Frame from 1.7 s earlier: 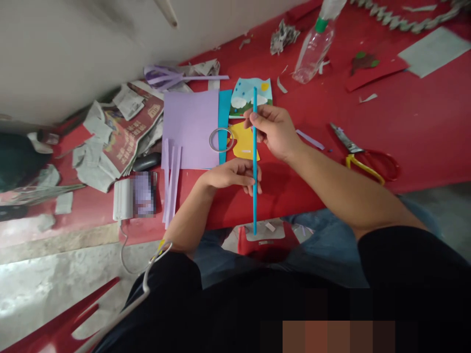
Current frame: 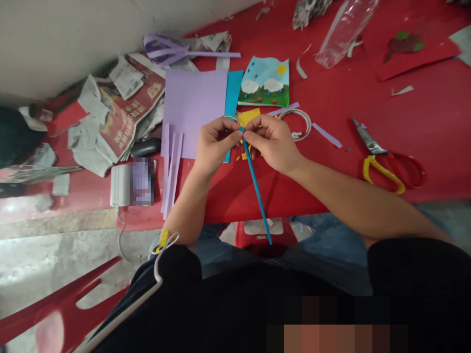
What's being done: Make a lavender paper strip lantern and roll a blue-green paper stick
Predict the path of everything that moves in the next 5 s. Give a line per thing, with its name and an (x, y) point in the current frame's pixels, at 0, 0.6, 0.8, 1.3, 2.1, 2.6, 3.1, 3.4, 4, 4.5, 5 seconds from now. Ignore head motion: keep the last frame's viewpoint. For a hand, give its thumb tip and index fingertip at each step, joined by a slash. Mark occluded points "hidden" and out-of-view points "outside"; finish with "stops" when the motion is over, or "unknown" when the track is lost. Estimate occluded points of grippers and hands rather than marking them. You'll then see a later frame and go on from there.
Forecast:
blue-green paper stick: (255, 183) (265, 193) (263, 198) (265, 204) (288, 204) (282, 186) (285, 184) (278, 189) (276, 190) (272, 191) (274, 159)
left hand: (245, 131)/(239, 132) (245, 132)/(243, 133) (245, 135)/(246, 133) (243, 139)/(244, 135) (245, 137)/(242, 132) (242, 134)/(244, 134) (241, 131)/(240, 136) (242, 134)/(243, 126) (237, 128)/(234, 133) (237, 127)/(234, 134) (176, 168)/(153, 161)
right hand: (238, 131)/(247, 134) (242, 134)/(250, 134) (245, 136)/(252, 134) (246, 140)/(250, 135) (244, 134)/(250, 131) (245, 132)/(249, 127) (241, 140)/(250, 130) (238, 144)/(249, 133) (236, 150)/(243, 128) (235, 151)/(241, 131) unknown

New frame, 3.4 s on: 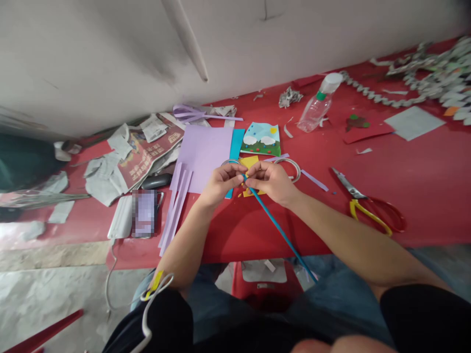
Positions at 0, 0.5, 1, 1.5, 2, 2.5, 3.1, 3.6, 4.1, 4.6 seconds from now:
blue-green paper stick: (277, 227) (276, 227) (273, 227) (267, 202) (263, 180) stops
bunch of lavender paper strips: (176, 207) (176, 207) (176, 207) (175, 198) (182, 204) (182, 209) (215, 219) (217, 221) (241, 223) (263, 185)
left hand: (245, 176)/(246, 170) (242, 173)/(239, 175) (241, 171)/(238, 175) (183, 200)/(163, 193) (186, 210)/(190, 203) (193, 205)/(180, 201) (226, 217)/(222, 220) (198, 184)/(198, 188) (228, 193)/(235, 191) (197, 183)/(210, 184)

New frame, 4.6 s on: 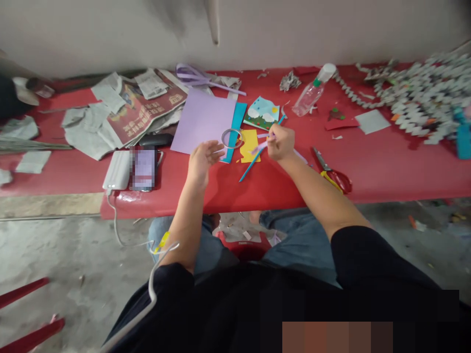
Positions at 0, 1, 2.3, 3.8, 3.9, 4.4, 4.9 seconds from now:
bunch of lavender paper strips: (268, 141) (290, 82) stops
blue-green paper sheet: (236, 126) (236, 126) (222, 112) (235, 130) (234, 129) (236, 106) (295, 112)
lavender paper sheets: (205, 123) (205, 123) (203, 130) (203, 133) (203, 132) (202, 127) (199, 140)
left hand: (207, 138)/(218, 142) (218, 157)/(205, 139) (215, 153)/(218, 159) (226, 165)/(230, 161) (225, 166)/(231, 161) (228, 165)/(234, 152) (242, 153)/(248, 151)
right hand: (271, 134)/(266, 138) (231, 157)/(228, 151) (226, 139)/(223, 131) (232, 142)/(235, 149) (234, 142)/(236, 148) (250, 121)/(256, 131) (330, 145)/(328, 158)

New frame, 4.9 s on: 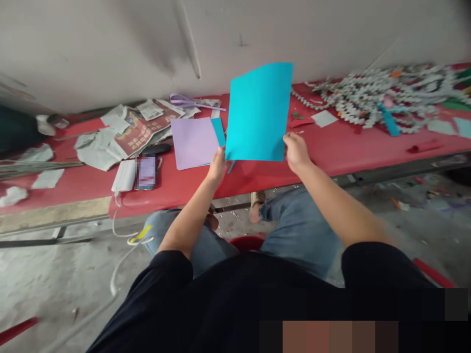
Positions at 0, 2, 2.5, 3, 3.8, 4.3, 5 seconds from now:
blue-green paper sheet: (258, 114) (219, 133) (218, 131) (238, 159) (242, 140) (222, 130) (226, 124)
left hand: (222, 144)/(228, 146) (202, 131)/(217, 125) (205, 141)/(211, 134) (226, 157)/(228, 159) (224, 150)/(225, 150) (214, 141)/(213, 139) (219, 142)/(216, 140)
right hand: (283, 131)/(286, 141) (250, 165)/(236, 145) (249, 153)/(247, 145) (257, 155)/(255, 156) (256, 136)/(262, 141) (283, 150)/(284, 147) (302, 168)/(299, 150)

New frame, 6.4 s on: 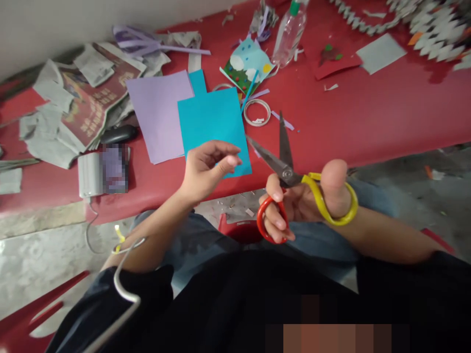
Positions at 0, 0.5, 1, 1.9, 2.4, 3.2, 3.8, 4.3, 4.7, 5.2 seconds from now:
blue-green paper sheet: (214, 130) (214, 130) (214, 130) (214, 130) (214, 130) (214, 130) (214, 130) (214, 130) (214, 130) (226, 136)
scissors with red and yellow handles: (291, 181) (239, 198) (238, 207) (258, 157) (255, 160) (252, 163) (253, 164) (300, 126) (307, 127) (306, 128)
tiny lavender paper scrap: (256, 153) (230, 165) (208, 176) (225, 157) (225, 157) (225, 157) (223, 161) (227, 183) stops
left hand: (237, 158)/(237, 152) (210, 174)/(208, 176) (201, 164)/(202, 170) (204, 174)/(214, 165) (201, 151)/(181, 134) (215, 150)/(211, 144) (224, 162)/(225, 164) (207, 166)/(212, 153) (186, 133)/(175, 128) (187, 131)/(185, 128)
right hand: (334, 154)/(277, 205) (286, 161)/(239, 221) (290, 167)/(243, 234) (247, 174)/(255, 150) unknown

